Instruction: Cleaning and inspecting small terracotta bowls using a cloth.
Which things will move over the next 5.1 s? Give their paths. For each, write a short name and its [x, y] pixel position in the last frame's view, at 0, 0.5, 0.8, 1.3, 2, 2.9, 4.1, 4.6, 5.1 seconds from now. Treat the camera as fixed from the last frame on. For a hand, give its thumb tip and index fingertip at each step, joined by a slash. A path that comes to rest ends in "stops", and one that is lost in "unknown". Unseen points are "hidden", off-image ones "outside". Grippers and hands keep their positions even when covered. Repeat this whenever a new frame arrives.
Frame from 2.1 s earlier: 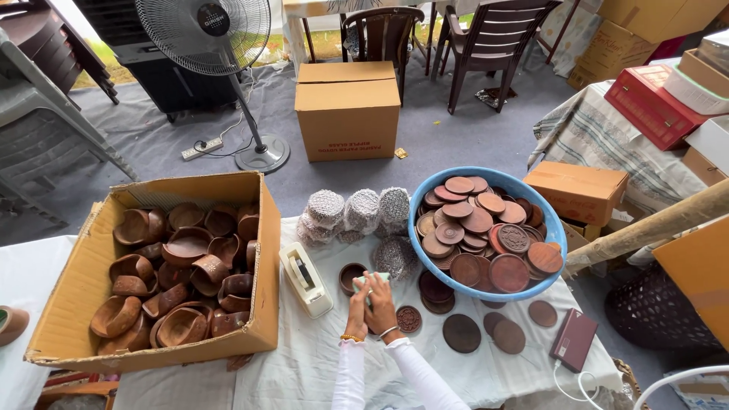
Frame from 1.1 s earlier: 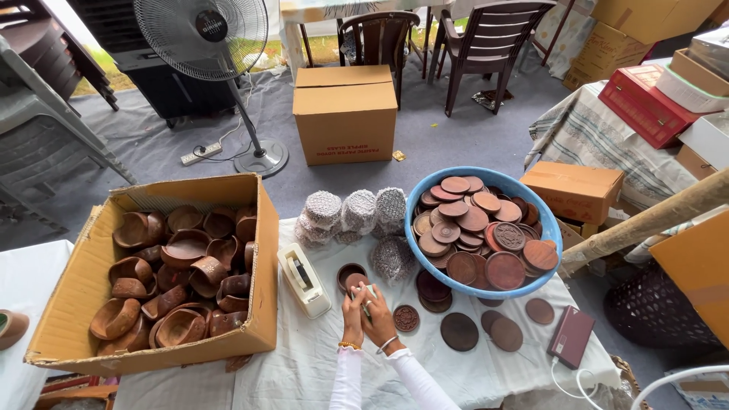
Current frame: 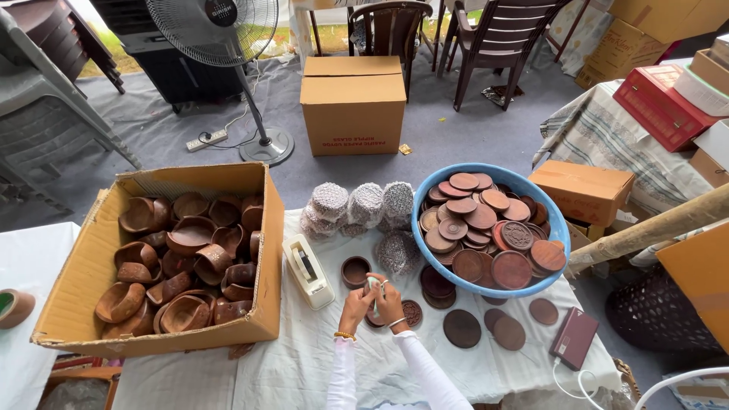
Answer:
left hand: [377, 285]/[375, 300] [362, 285]/[365, 278] [357, 288]/[363, 280] [354, 287]/[366, 279] [371, 288]/[383, 280] [372, 295]/[374, 289] [366, 290]/[366, 286] [369, 294]/[369, 288] [368, 287]/[364, 279]
right hand: [372, 283]/[367, 275] [362, 303]/[357, 283] [367, 287]/[372, 266] [366, 289]/[368, 272] [387, 277]/[382, 273] [386, 273]/[374, 279] [381, 281]/[381, 275] [372, 282]/[365, 281] [382, 285]/[386, 268]

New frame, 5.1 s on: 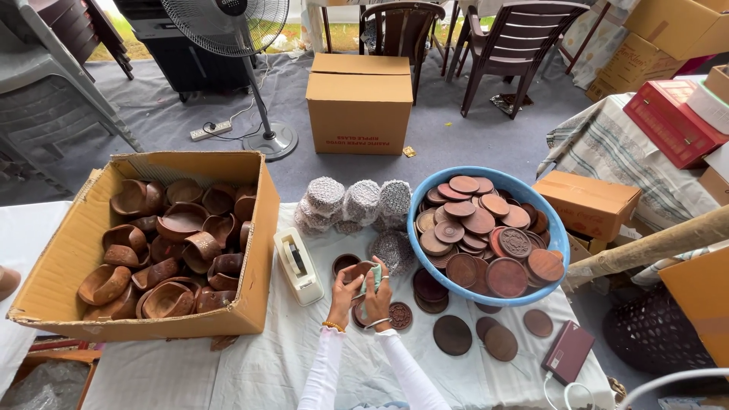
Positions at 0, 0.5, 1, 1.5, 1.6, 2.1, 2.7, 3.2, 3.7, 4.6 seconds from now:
small round terracotta lid: [358, 274] [353, 279] [353, 283] [344, 279] [339, 274] [353, 296] [348, 270] [353, 294] [351, 273] [351, 276]
small green cloth: [375, 277] [370, 279] [366, 282] [358, 284] [352, 284] [363, 286] [357, 283] [356, 281] [357, 281] [358, 286]
left hand: [358, 274]/[355, 266] [359, 282]/[357, 274] [353, 280]/[354, 279] [351, 283]/[348, 272] [341, 276]/[336, 263] [348, 289]/[350, 283] [342, 275]/[337, 272] [356, 298]/[349, 273] [348, 276]/[342, 264] [348, 279]/[339, 270]
right hand: [370, 272]/[376, 256] [366, 269]/[360, 261] [367, 273]/[366, 261] [353, 277]/[352, 261] [348, 280]/[353, 261] [360, 277]/[355, 266] [352, 278]/[364, 259] [357, 275]/[354, 270] [357, 275]/[365, 256] [355, 281]/[369, 260]

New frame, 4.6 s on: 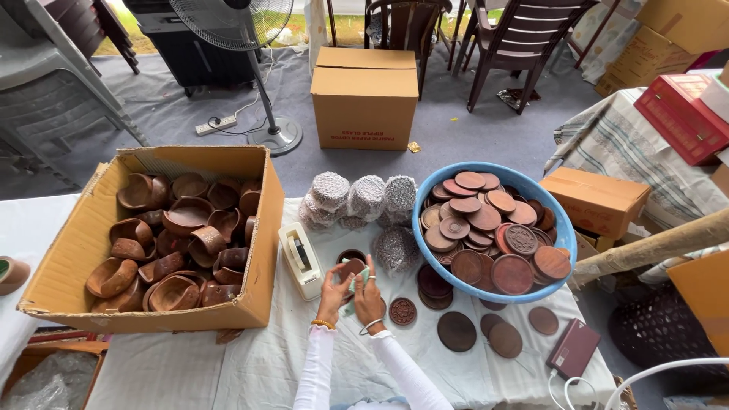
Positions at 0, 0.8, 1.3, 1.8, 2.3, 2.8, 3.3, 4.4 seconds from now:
left hand: [349, 274]/[340, 265] [345, 274]/[334, 265] [359, 285]/[356, 274] [332, 270]/[345, 262] [331, 265]/[350, 257] [326, 266]/[351, 256] [327, 268]/[353, 263] [336, 269]/[362, 269]
right hand: [356, 275]/[370, 254] [352, 275]/[362, 257] [367, 265]/[363, 258] [371, 263]/[370, 255] [346, 280]/[348, 263] [353, 279]/[351, 265] [350, 282]/[348, 270] [354, 281]/[351, 271]

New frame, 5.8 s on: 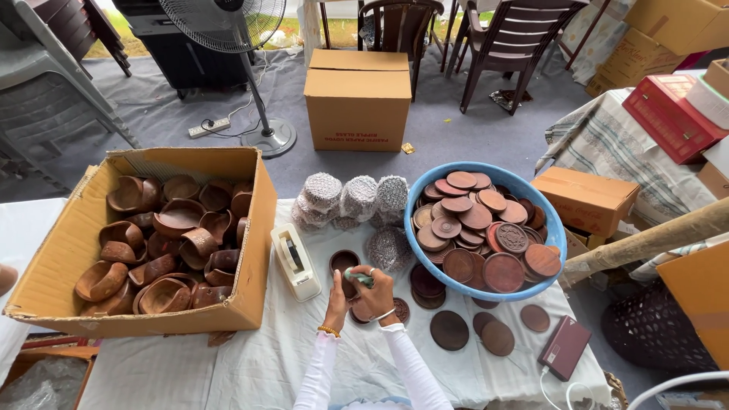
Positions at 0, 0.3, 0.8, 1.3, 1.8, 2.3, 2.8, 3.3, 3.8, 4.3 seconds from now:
small green cloth: [359, 278] [362, 274] [365, 280] [361, 277] [355, 295] [360, 293] [357, 288] [356, 293] [359, 282] [359, 272]
left hand: [336, 271]/[355, 271] [332, 271]/[354, 272] [328, 271]/[350, 267] [330, 269]/[351, 265] [324, 269]/[346, 264] [337, 272]/[349, 270] [316, 275]/[347, 263] [337, 273]/[355, 267] [347, 277]/[366, 271] [334, 286]/[358, 289]
right hand: [354, 276]/[354, 267] [356, 271]/[359, 265] [356, 280]/[361, 275] [353, 275]/[356, 269] [347, 300]/[346, 291] [353, 298]/[356, 290] [348, 288]/[351, 276] [347, 286]/[349, 277] [350, 280]/[348, 271] [340, 287]/[337, 267]

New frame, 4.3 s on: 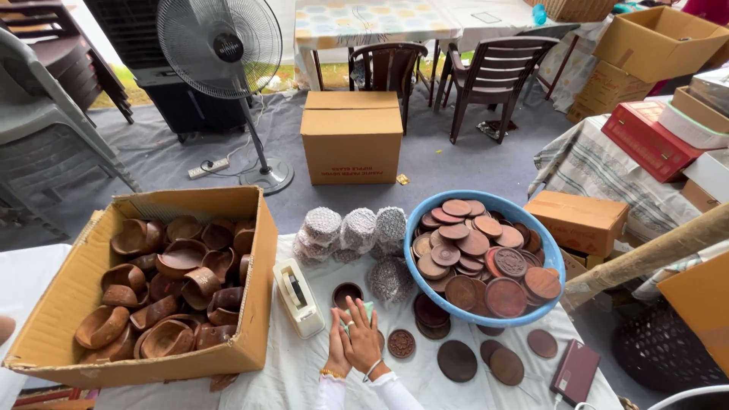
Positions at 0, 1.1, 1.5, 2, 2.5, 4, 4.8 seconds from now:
small round terracotta lid: hidden hidden hidden [329, 321] hidden [347, 327] [345, 319]
small green cloth: [358, 312] [365, 305] [347, 303] [342, 315] [332, 328] [351, 315] [352, 309]
left hand: [332, 328]/[358, 329] [353, 302]/[359, 308] [360, 315]/[352, 318] [350, 327]/[341, 315] [349, 325]/[352, 322] [321, 316]/[349, 305] [316, 309]/[349, 297]
right hand: [339, 329]/[335, 308] [343, 318]/[340, 294] [336, 298]/[341, 290] [340, 314]/[345, 304] [325, 329]/[325, 312] [358, 325]/[347, 308] [346, 320]/[350, 299]

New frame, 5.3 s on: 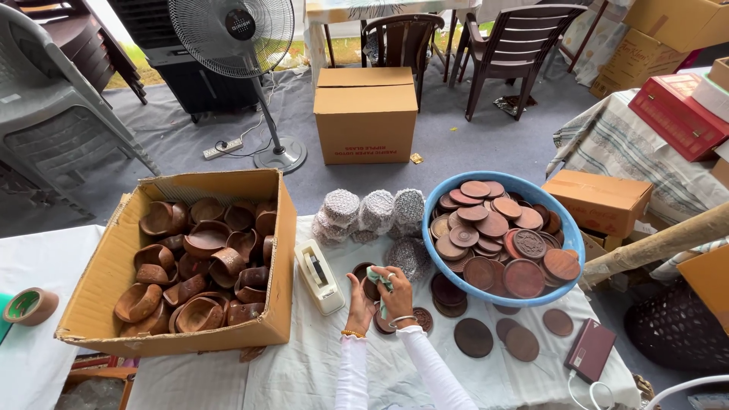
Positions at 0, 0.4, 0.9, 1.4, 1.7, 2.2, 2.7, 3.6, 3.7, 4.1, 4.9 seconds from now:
small green cloth: [379, 280] [375, 294] [382, 278] [384, 280] [383, 288] [380, 295] [378, 288] [387, 280] [388, 280] [381, 286] [379, 292]
right hand: [376, 283]/[372, 268] [369, 296]/[365, 287] [382, 285]/[375, 276] [380, 287]/[373, 277] [383, 285]/[379, 277] [376, 294]/[368, 285] [374, 296]/[369, 286] [380, 277]/[380, 270] [382, 277]/[383, 270] [372, 292]/[371, 284] [370, 296]/[368, 287]

